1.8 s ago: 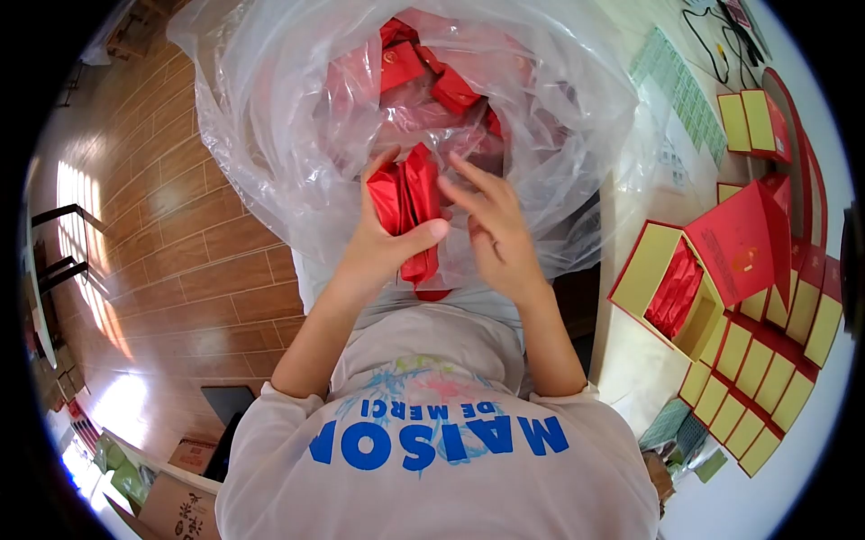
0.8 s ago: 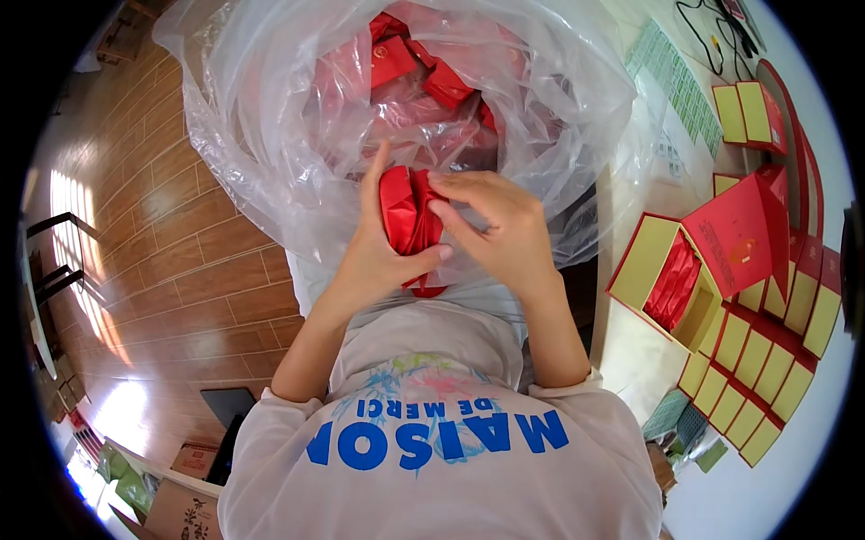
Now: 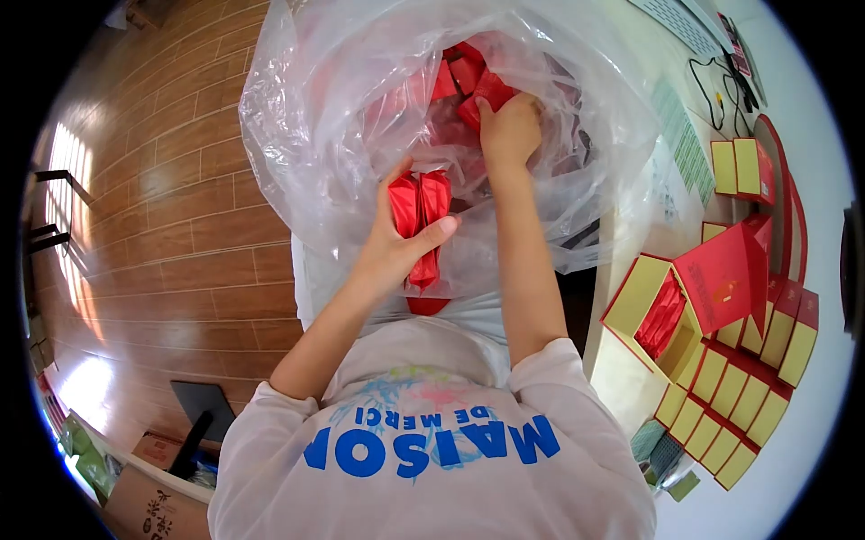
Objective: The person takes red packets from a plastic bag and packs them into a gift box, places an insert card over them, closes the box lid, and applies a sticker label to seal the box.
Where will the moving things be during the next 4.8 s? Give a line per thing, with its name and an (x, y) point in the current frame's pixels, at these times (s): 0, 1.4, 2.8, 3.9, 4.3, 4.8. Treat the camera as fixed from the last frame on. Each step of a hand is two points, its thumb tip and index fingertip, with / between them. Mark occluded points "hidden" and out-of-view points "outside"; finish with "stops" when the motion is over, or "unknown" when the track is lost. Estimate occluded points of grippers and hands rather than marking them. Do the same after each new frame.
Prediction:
bunch of red foil packets: (420, 213) (540, 264) (665, 341) stops
left hand: (449, 220)/(407, 167) (587, 283)/(558, 214) (698, 339)/(695, 316) (438, 145)/(423, 115) outside (347, 8)/(380, 12)
right hand: (479, 96)/(518, 100) (605, 256)/(620, 243) (699, 345)/(695, 324) (462, 150)/(461, 126) outside (466, 67)/(478, 21)

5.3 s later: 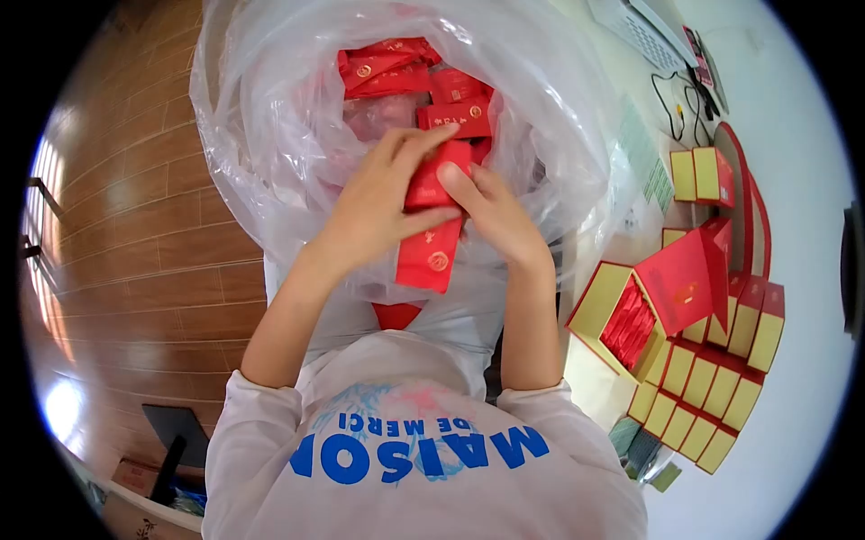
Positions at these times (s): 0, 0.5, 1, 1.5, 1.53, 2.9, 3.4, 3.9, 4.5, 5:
bunch of red foil packets: (435, 216) (382, 186) (421, 229) (401, 233) (398, 233) (404, 231) (397, 222) (377, 233) (373, 225) (384, 229)
left hand: (442, 217)/(449, 130) (360, 163)/(377, 139) (449, 262)/(410, 173) (435, 245)/(389, 168) (432, 243)/(386, 170) (428, 246)/(383, 157) (423, 241)/(374, 149) (409, 244)/(348, 164) (404, 225)/(353, 164) (413, 224)/(384, 184)
right hand: (438, 176)/(433, 170) (526, 204)/(506, 181) (454, 231)/(464, 206) (440, 137)/(448, 104) (442, 137)/(446, 101) (436, 215)/(440, 166) (416, 200)/(412, 171) (405, 41)/(410, 40) (455, 182)/(473, 144) (486, 203)/(452, 220)

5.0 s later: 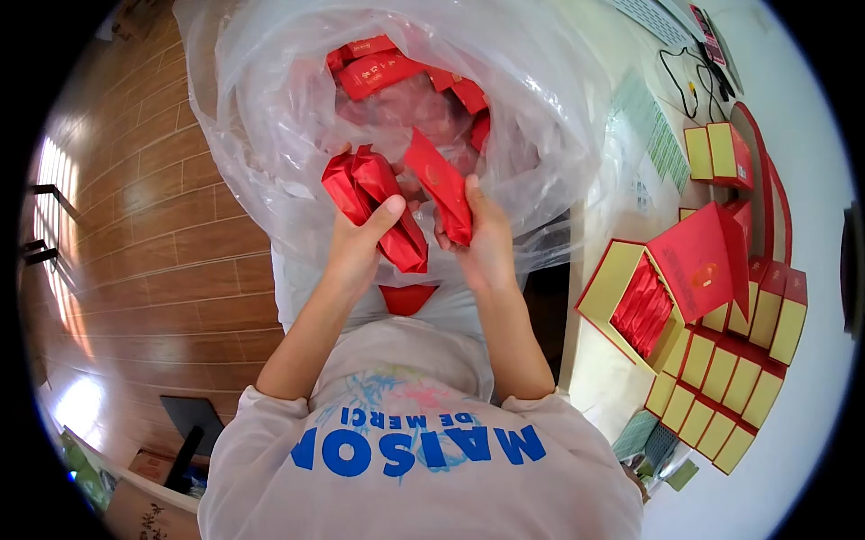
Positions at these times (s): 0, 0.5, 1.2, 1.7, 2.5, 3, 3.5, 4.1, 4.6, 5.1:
bunch of red foil packets: (374, 205) (384, 208) (404, 241) (386, 234) (345, 235) (400, 256) (417, 302) (388, 287) (405, 288) (401, 272)
left hand: (399, 198)/(376, 162) (404, 195)/(345, 149) (412, 235)/(396, 178) (385, 223)/(382, 199) (382, 242)/(321, 147) (416, 230)/(412, 214) (439, 331)/(421, 230) (382, 261)/(408, 240) (423, 281)/(403, 240) (410, 236)/(402, 224)
right hand: (479, 175)/(444, 194) (439, 225)/(433, 213) (420, 239)/(427, 250) (454, 212)/(452, 227) (447, 254)/(454, 214) (458, 276)/(440, 264) (451, 303)/(437, 279) (529, 234)/(511, 228) (436, 284)/(421, 286) (444, 328)/(447, 318)

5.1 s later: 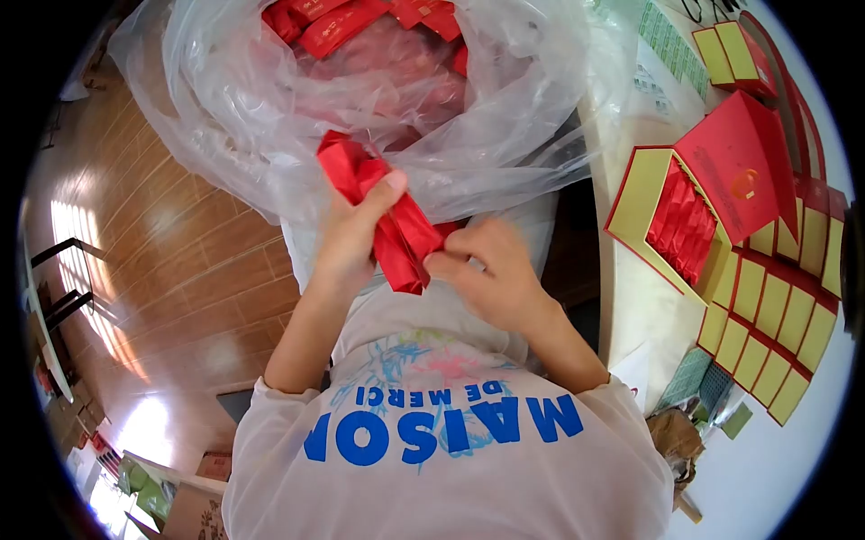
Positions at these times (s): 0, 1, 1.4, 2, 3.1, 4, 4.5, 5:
bunch of red foil packets: (381, 211) (375, 196) (415, 278) (478, 294) (717, 276) (703, 256) stops
left hand: (383, 169)/(381, 162) (407, 183)/(307, 133) (430, 269)/(396, 212) (499, 285)/(489, 233) (730, 259)/(732, 236) (400, 211)/(406, 201) (305, 225)/(305, 216) (305, 177)/(315, 149)
right hand: (440, 266)/(439, 253) (451, 219)/(463, 237) (439, 267)/(429, 221) (514, 289)/(517, 242) (736, 261)/(734, 251) (374, 53)/(376, 55) outside (373, 48)/(380, 56)

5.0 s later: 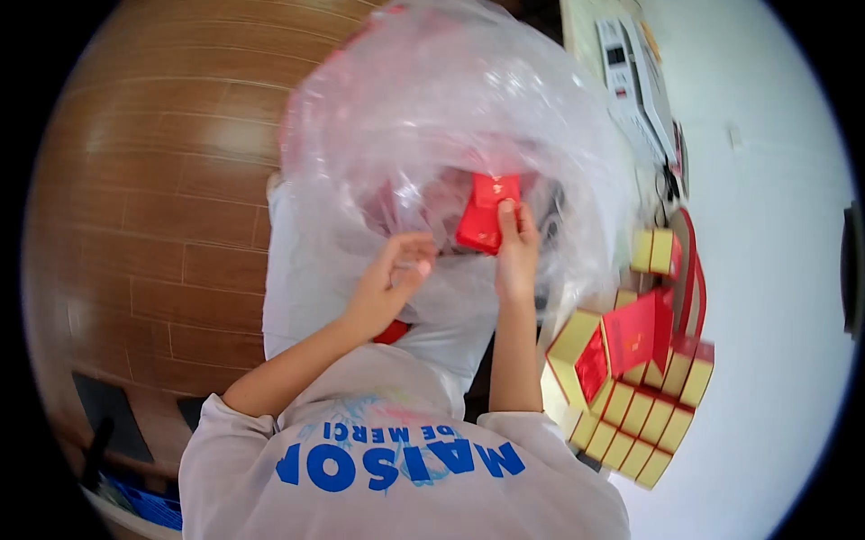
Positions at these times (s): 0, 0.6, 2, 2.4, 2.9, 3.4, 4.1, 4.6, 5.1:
pair of red foil packets: (488, 212) (477, 240) (511, 340) (513, 328) (528, 323) (632, 426) (634, 394) (610, 395) (602, 398)
left hand: (424, 266)/(428, 243) (488, 232)/(478, 200) (499, 360)/(521, 308) (532, 322)/(517, 281) (544, 313)/(532, 289) (607, 452)/(631, 404) (602, 379)/(605, 380) (609, 375)/(613, 373) (595, 390)/(613, 380)
right hand: (507, 202)/(494, 201) (514, 321)/(508, 301) (521, 338)/(533, 332) (541, 354)/(550, 333) (562, 371)/(572, 358) (622, 418)/(638, 422) (622, 386)/(639, 388) (606, 384)/(616, 381) (619, 389)/(624, 383)

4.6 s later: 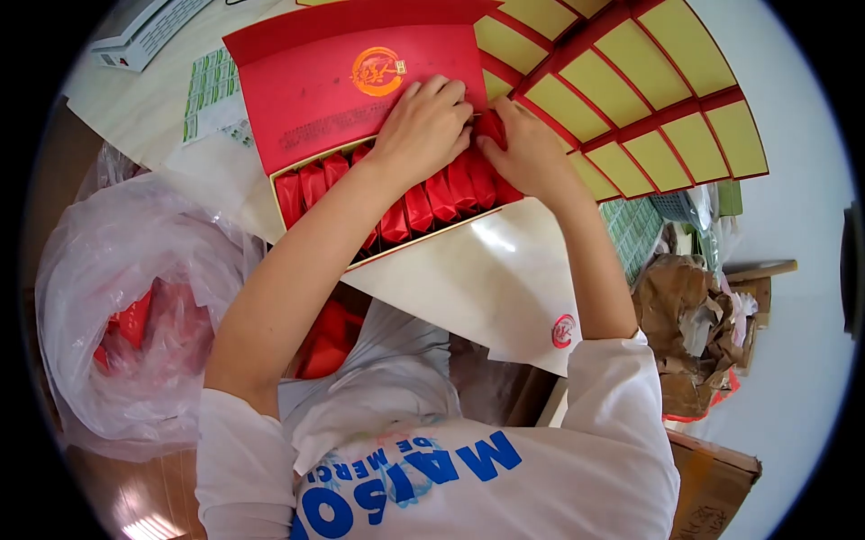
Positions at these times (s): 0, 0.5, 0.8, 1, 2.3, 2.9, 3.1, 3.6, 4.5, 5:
pair of red foil packets: (495, 151) (490, 172) (490, 172) (490, 172) hidden hidden hidden hidden hidden hidden
translucent insert card with red logo: (543, 324) (543, 324) (550, 333) (550, 331) (389, 189) (382, 197) (385, 196) (382, 195) hidden hidden
left hand: (460, 128)/(462, 117) (442, 196)/(452, 141) (441, 207)/(444, 152) (437, 208)/(443, 153) (206, 179)/(233, 156) (240, 123)/(222, 89) (229, 106)/(221, 78) (187, 103)/(228, 57) (364, 267)/(373, 204) (251, 189)/(228, 163)
right hand: (479, 139)/(491, 112) (500, 121)/(507, 95) (507, 346)/(516, 319) (506, 376)/(515, 352) (354, 270)/(336, 225) (438, 181)/(460, 136) (440, 187)/(462, 145) (452, 182)/(474, 141) (458, 152)/(449, 127) (277, 131)/(272, 119)

